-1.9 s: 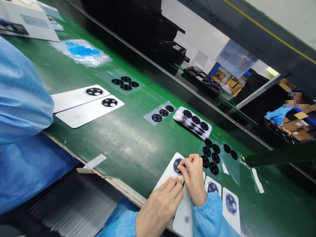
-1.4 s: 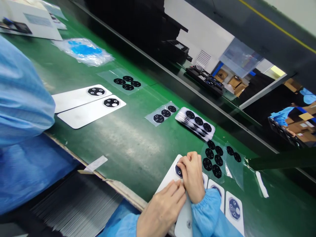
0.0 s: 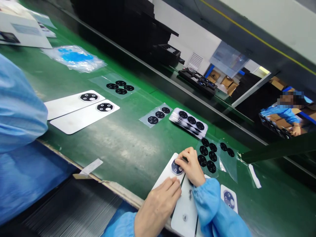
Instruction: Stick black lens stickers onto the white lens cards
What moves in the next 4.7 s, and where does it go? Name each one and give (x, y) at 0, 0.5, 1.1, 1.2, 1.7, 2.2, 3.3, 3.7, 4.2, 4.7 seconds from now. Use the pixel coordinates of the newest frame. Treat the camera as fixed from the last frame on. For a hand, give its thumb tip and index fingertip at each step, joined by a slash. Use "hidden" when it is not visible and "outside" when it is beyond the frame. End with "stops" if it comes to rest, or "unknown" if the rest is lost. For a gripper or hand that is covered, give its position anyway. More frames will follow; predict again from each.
left hand: (176, 193)/(180, 191) (177, 193)/(181, 190) (178, 193)/(182, 191) (178, 193)/(182, 190) (179, 193)/(183, 189) (180, 193)/(182, 187) (176, 169)/(179, 174) (179, 164)/(182, 167) (177, 165)/(182, 170) (181, 156)/(186, 159)
right hand: (180, 156)/(180, 161) (196, 146)/(193, 147) (187, 145)/(184, 144) (189, 141)/(187, 142) (229, 143)/(226, 142) (228, 149)/(225, 149) (197, 157)/(193, 152) (168, 208)/(170, 192) (170, 205)/(169, 193) (170, 205)/(170, 193)

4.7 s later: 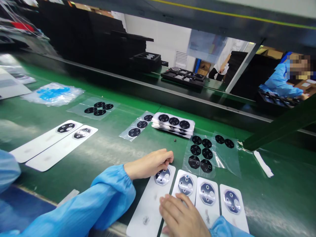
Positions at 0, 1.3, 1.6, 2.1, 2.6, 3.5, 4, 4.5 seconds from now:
blue protective film scraps: hidden hidden hidden hidden hidden (191, 186) (185, 208) (226, 232)
left hand: (166, 164)/(171, 166) (147, 226)/(154, 236) (179, 190)/(189, 192) (175, 191)/(188, 186) (185, 172)/(192, 174) (185, 185)/(190, 191) (171, 208)/(179, 217) (216, 220)/(228, 229)
right hand: (157, 224)/(158, 209) outside/(164, 197) (191, 229)/(182, 215) (186, 229)/(183, 213) (185, 226)/(183, 212) (189, 225)/(183, 212) (193, 229)/(185, 220) outside/(206, 229)

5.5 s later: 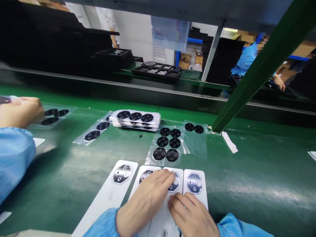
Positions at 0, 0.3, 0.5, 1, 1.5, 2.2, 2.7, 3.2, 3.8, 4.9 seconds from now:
blue protective film scraps: hidden hidden hidden hidden hidden (168, 205) (208, 223) (212, 236) hidden hidden
left hand: (163, 183)/(176, 181) (170, 168)/(179, 169) (171, 169)/(180, 173) (169, 169)/(175, 172) (171, 170)/(178, 175) (155, 215)/(166, 219) (195, 205)/(203, 207) (184, 189)/(206, 182) (194, 169)/(201, 172) (197, 196)/(204, 202)
right hand: (175, 216)/(168, 205) (176, 219)/(168, 204) (176, 219)/(167, 204) (175, 218)/(167, 203) (175, 218)/(167, 204) (176, 220)/(169, 207) (198, 235)/(183, 210) (205, 214)/(196, 210) (205, 216)/(197, 210) (210, 226)/(196, 210)

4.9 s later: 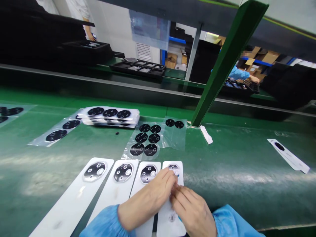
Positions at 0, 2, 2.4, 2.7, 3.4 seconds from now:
white lens card: (169, 205) (169, 205) (169, 199) (157, 211) (68, 215)
left hand: (170, 184)/(177, 190) outside/(175, 226) (167, 236)/(176, 225) (145, 227)/(136, 196) (62, 208)/(88, 175)
right hand: (177, 207)/(169, 197) (199, 173)/(196, 169) (175, 161)/(176, 165) (165, 165)/(174, 172) (154, 156)/(150, 147)

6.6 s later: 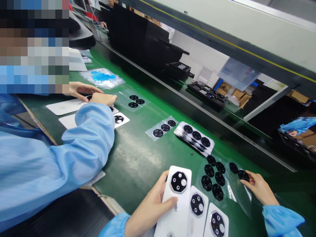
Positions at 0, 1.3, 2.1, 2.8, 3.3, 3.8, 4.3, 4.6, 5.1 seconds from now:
white lens card: (175, 204) (175, 203) (181, 212) (187, 219) (192, 226) (199, 234) stops
black round lens sticker: (244, 176) (252, 178) (246, 190) (243, 201) (216, 207) (209, 213) (208, 212) (207, 210) (206, 210)
left hand: (183, 196)/(180, 172) (184, 197)/(180, 173) (188, 205)/(182, 173) (194, 213)/(185, 177) (197, 216)/(187, 180) (200, 224)/(192, 185) (201, 225)/(192, 185) (199, 225)/(194, 185) (197, 224)/(193, 186)
right hand: (242, 179)/(244, 173) (250, 179)/(252, 177) (250, 198)/(242, 187) (243, 208)/(238, 194) (219, 217)/(217, 195) (212, 223)/(209, 201) (210, 220)/(208, 201) (209, 219)/(208, 201) (207, 218)/(207, 201)

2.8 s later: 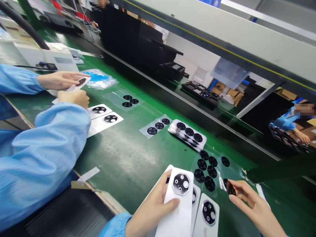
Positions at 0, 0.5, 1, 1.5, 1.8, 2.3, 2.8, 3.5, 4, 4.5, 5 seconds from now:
white lens card: (177, 207) (182, 213) (189, 220) (190, 220) (190, 220) (190, 220) (189, 220) (187, 223) (186, 227) (186, 229) (187, 231)
black round lens sticker: (231, 189) (204, 194) (196, 198) (196, 198) (195, 197) (195, 197) (194, 197) (193, 198) (194, 202) (194, 203) (195, 205)
left hand: (183, 200)/(177, 170) (186, 203)/(179, 174) (189, 210)/(184, 178) (190, 211)/(184, 178) (189, 212)/(186, 178) (188, 211)/(185, 178) (187, 212)/(185, 177) (184, 192)/(185, 179) (189, 193)/(191, 185) (192, 195)/(192, 189) (193, 194)/(194, 197)
right hand: (231, 196)/(227, 184) (207, 203)/(206, 184) (200, 208)/(198, 189) (199, 207)/(197, 189) (198, 206)/(197, 189) (197, 205)/(197, 189) (198, 206)/(196, 192) (196, 208)/(195, 195) (193, 212)/(196, 200) (190, 214)/(199, 204) (188, 219)/(200, 203)

